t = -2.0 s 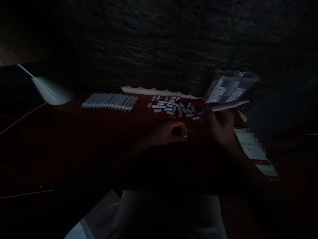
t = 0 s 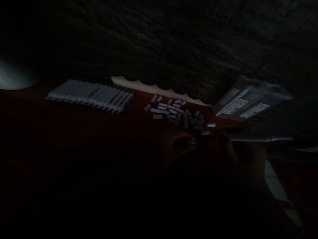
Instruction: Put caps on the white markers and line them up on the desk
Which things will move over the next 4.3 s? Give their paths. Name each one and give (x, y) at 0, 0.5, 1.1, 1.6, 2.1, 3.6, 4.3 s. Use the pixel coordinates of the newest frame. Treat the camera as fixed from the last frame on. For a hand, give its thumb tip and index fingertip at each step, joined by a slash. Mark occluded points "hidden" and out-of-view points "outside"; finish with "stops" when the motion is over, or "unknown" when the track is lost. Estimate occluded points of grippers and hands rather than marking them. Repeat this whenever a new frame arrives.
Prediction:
white marker: (253, 139) (239, 126) (243, 120) (244, 123) (271, 138) (251, 143) (252, 150)
white marker cap: (192, 141) (174, 126) (179, 123) stops
white marker cap: (147, 108) (147, 108) (144, 103) (179, 121) (189, 138) (192, 141) (187, 140)
left hand: (196, 145)/(195, 142) (172, 128)/(174, 125) (146, 106)/(148, 105) (184, 127)/(185, 123) (194, 145)/(191, 138) (197, 148)/(196, 142) (195, 147)/(190, 140)
right hand: (219, 136)/(217, 136) (215, 134)/(218, 127) (224, 131)/(220, 128) (229, 134)/(240, 113) (239, 138)/(227, 138) (226, 138)/(227, 128) (223, 143)/(220, 137)

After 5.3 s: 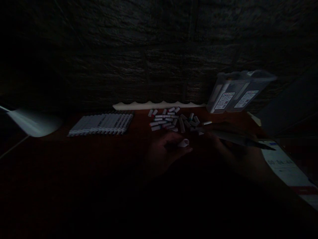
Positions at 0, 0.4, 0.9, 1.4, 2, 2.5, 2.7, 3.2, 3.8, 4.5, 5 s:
white marker: (235, 138) (235, 145) (223, 148) (232, 131) (223, 136) (216, 131) (209, 134) (205, 135) (205, 132) (222, 130) (234, 133)
left hand: (192, 147)/(186, 144) (188, 147)/(187, 142) (184, 148)/(189, 141) (185, 144)/(185, 137) (186, 147)/(188, 142) (186, 143)/(189, 135) (188, 147)/(191, 139) (186, 143)/(185, 136) (171, 130)/(170, 124) (156, 110)/(153, 112) (157, 108)/(157, 109)
right hand: (209, 138)/(202, 131) (207, 145)/(204, 139) (202, 150)/(194, 145) (211, 131)/(207, 130) (205, 138)/(206, 137) (206, 136)/(202, 140) (200, 141)/(201, 145) (204, 136)/(203, 140) (199, 134)/(202, 143) (222, 131)/(212, 130) (244, 125)/(233, 126)

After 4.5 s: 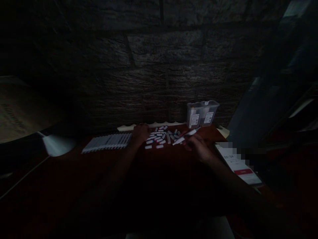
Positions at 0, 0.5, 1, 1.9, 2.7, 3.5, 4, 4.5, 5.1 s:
white marker: (186, 137) (190, 137) (193, 145) (184, 136) (174, 147) (166, 140) (166, 141) (164, 137) (164, 139)
white marker cap: hidden hidden hidden (164, 146) (169, 157) (165, 149) (163, 149) (159, 146) (159, 147)
left hand: (150, 130)/(148, 131) (151, 127)/(151, 128) (154, 131)/(154, 132) (165, 152)/(166, 148) (173, 161)/(174, 157) (168, 152)/(168, 151) (166, 151)/(166, 151) (163, 149)/(163, 148) (162, 149)/(162, 148)
right hand: (185, 137)/(182, 138) (194, 133)/(189, 134) (196, 142)/(196, 145) (181, 135)/(183, 143) (168, 155)/(169, 154) (160, 130)/(159, 131) (181, 123)/(185, 118) (178, 125)/(181, 119) (180, 124)/(183, 120)

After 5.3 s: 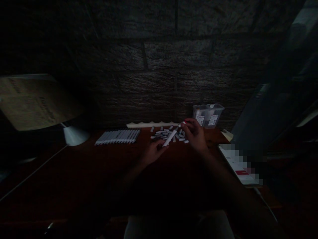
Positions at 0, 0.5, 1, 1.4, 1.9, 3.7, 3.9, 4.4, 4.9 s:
white marker: (171, 136) (174, 140) (176, 140) (184, 142) (179, 139) (184, 140) stops
white marker cap: (165, 144) (170, 150) (175, 150) (181, 152) (180, 151) (182, 150) (182, 152) (183, 152) (185, 152)
white marker cap: (183, 123) (179, 131) (178, 129) (186, 133) (177, 130) (186, 132) (185, 133) (184, 134) (182, 128)
left hand: (168, 147)/(168, 146) (174, 154)/(168, 152) (174, 158)/(172, 150) (169, 149)/(168, 147) (171, 154)/(171, 153) (167, 146)/(166, 152) stops
right hand: (183, 126)/(185, 122) (174, 134)/(176, 129) (175, 130)/(172, 137) (191, 121)/(187, 139) (172, 133)/(175, 144) (187, 123)/(181, 138) (186, 123)/(184, 139) (184, 124)/(183, 140) (180, 126)/(178, 132)

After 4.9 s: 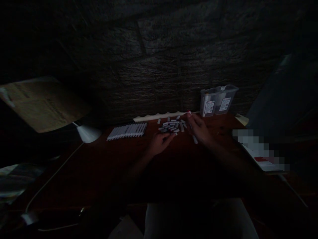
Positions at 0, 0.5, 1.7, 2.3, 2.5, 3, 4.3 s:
white marker: (192, 129) (193, 128) (191, 129) (192, 129) (194, 129) (191, 129) (181, 125)
white marker cap: (195, 140) (194, 139) (190, 138) (191, 139) (193, 139) (192, 139) (170, 132)
white marker cap: (189, 116) (193, 118) (193, 120) (192, 121) (195, 121) (191, 121) (192, 119)
left hand: (174, 136)/(172, 143) (175, 137)/(172, 144) (175, 137)/(173, 144) (175, 137)/(174, 143) (176, 137)/(173, 144) (176, 137)/(174, 144) (173, 134)/(172, 133)
right hand: (188, 114)/(185, 121) (197, 109)/(192, 126) (196, 107)/(192, 125) (195, 109)/(193, 127) (196, 110)/(196, 128) (190, 112)/(188, 128) (194, 109)/(187, 117)

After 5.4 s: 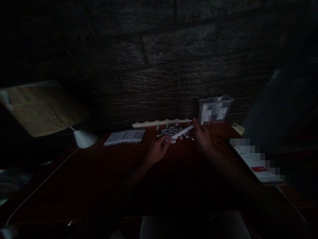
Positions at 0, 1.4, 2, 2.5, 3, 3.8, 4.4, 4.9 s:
left hand: (171, 140)/(172, 139) (173, 143)/(174, 141) (174, 143)/(175, 142) (174, 144)/(175, 143) stops
right hand: (193, 118)/(186, 126) (188, 120)/(184, 127) stops

